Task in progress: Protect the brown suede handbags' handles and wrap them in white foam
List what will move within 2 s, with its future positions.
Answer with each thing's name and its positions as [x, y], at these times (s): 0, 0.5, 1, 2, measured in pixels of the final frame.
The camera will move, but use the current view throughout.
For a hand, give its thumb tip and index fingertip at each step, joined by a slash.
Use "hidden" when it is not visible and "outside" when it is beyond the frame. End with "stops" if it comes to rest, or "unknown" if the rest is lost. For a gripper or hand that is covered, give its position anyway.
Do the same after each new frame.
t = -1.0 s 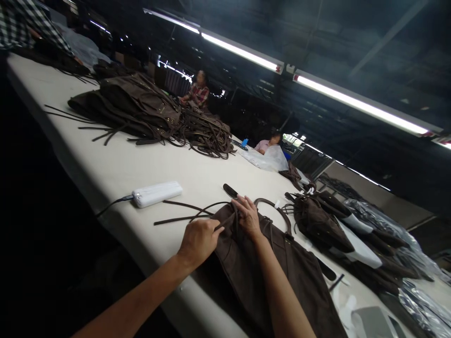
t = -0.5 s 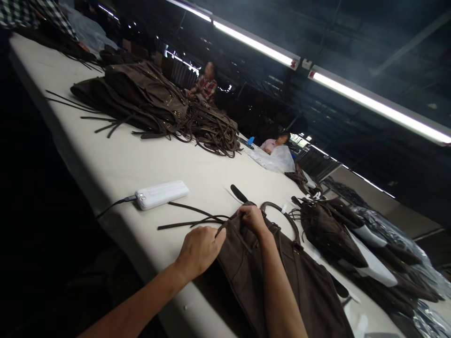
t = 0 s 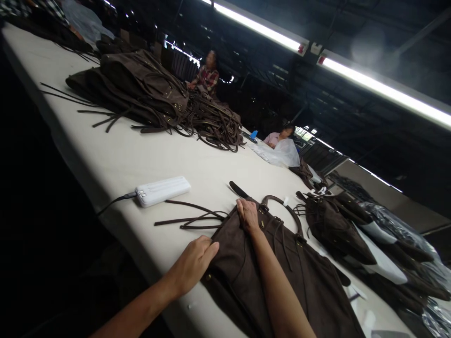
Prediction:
right hand: [239, 201]/[236, 204] [246, 208]/[243, 206] [247, 205]/[244, 203] [237, 204]/[232, 202]

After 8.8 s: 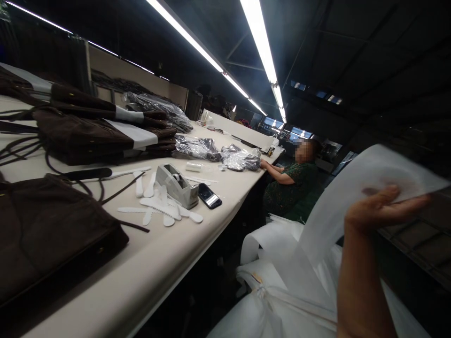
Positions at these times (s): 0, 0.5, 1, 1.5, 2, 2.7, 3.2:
brown suede handbag: [39, 239] outside outside outside outside outside outside
white foam strip: hidden hidden [35, 327] outside outside [38, 324] [72, 311]

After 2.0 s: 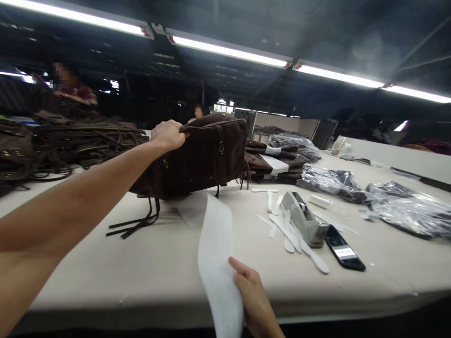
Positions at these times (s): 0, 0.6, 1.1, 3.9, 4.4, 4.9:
brown suede handbag: [194, 158] [207, 169] [200, 170] [190, 219] [176, 214] [181, 215]
white foam strip: [220, 272] [230, 254] [233, 260] hidden [202, 279] [202, 279]
left hand: [190, 133]/[184, 133] [204, 146]/[199, 144] [199, 147]/[193, 147] [185, 231]/[203, 216] [170, 246]/[190, 232] [187, 255]/[204, 225]
right hand: [232, 274]/[229, 259] [220, 222]/[236, 203] [208, 265]/[203, 250] unknown

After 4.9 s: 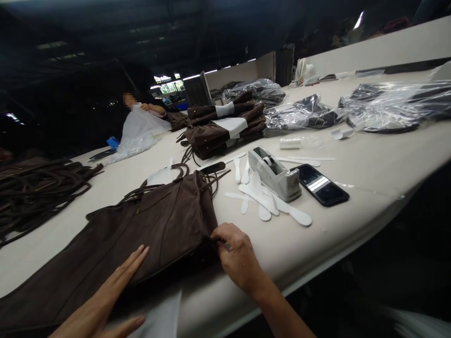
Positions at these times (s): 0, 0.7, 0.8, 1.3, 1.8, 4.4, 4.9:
brown suede handbag: [123, 249] [122, 248] [118, 249] [114, 251] [111, 262] [110, 252] [127, 245]
left hand: [135, 301]/[141, 255] [184, 257]/[198, 232] [186, 256]/[192, 228] [192, 279]/[206, 266] [164, 257]/[168, 235] unknown
right hand: [221, 243]/[209, 244] [215, 238]/[211, 228] [220, 225]/[216, 218] [174, 243]/[173, 230] [203, 238]/[206, 217] [201, 235]/[200, 218] [206, 228]/[206, 216]

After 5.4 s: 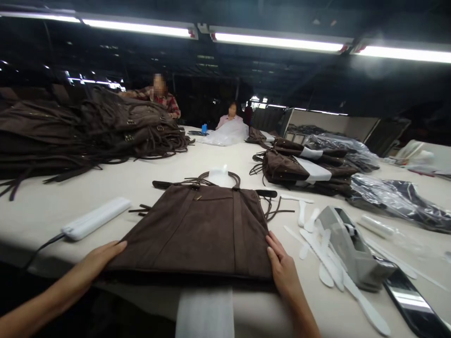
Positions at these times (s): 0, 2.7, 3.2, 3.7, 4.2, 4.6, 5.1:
brown suede handbag: [197, 233] hidden hidden [192, 227] [196, 222] [188, 231] [191, 238]
white foam strip: [206, 308] [206, 308] [206, 308] [206, 308] [210, 175] [218, 176] [219, 202]
brown suede handbag with gold buckles: hidden [83, 147] [98, 159] [96, 161] [107, 160] stops
right hand: [270, 246]/[266, 236] [126, 113]/[124, 103] [127, 168]/[118, 157] [165, 164]/[164, 166] [222, 175]/[226, 176] [228, 172]/[230, 173] [223, 205]/[221, 201]

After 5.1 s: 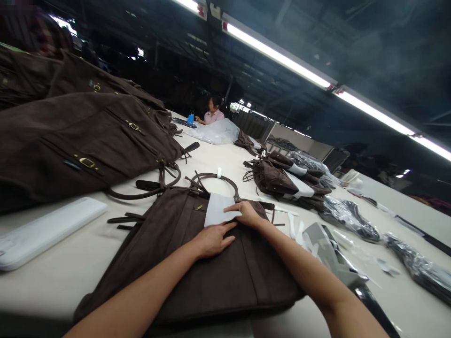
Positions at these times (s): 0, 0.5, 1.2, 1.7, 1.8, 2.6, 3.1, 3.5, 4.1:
brown suede handbag: [204, 258] [203, 257] [207, 252] [207, 244] [203, 252] [205, 258] stops
white foam strip: [220, 210] [226, 213] outside outside [219, 271] [219, 264] [217, 263] [222, 257] [220, 264]
left hand: [233, 237]/[239, 225] [224, 211]/[227, 213] [228, 237]/[228, 225] [225, 239]/[229, 228] [226, 237]/[229, 227] [221, 213]/[217, 217] [226, 211]/[220, 215] [228, 212]/[222, 215] [223, 215]/[217, 215]
right hand: [228, 215]/[225, 211] [230, 225]/[223, 217] outside [241, 290]/[227, 284] [234, 259]/[234, 267] [247, 219]/[240, 220] [232, 234]/[228, 236] [245, 190]/[239, 198] [233, 244]/[223, 238]

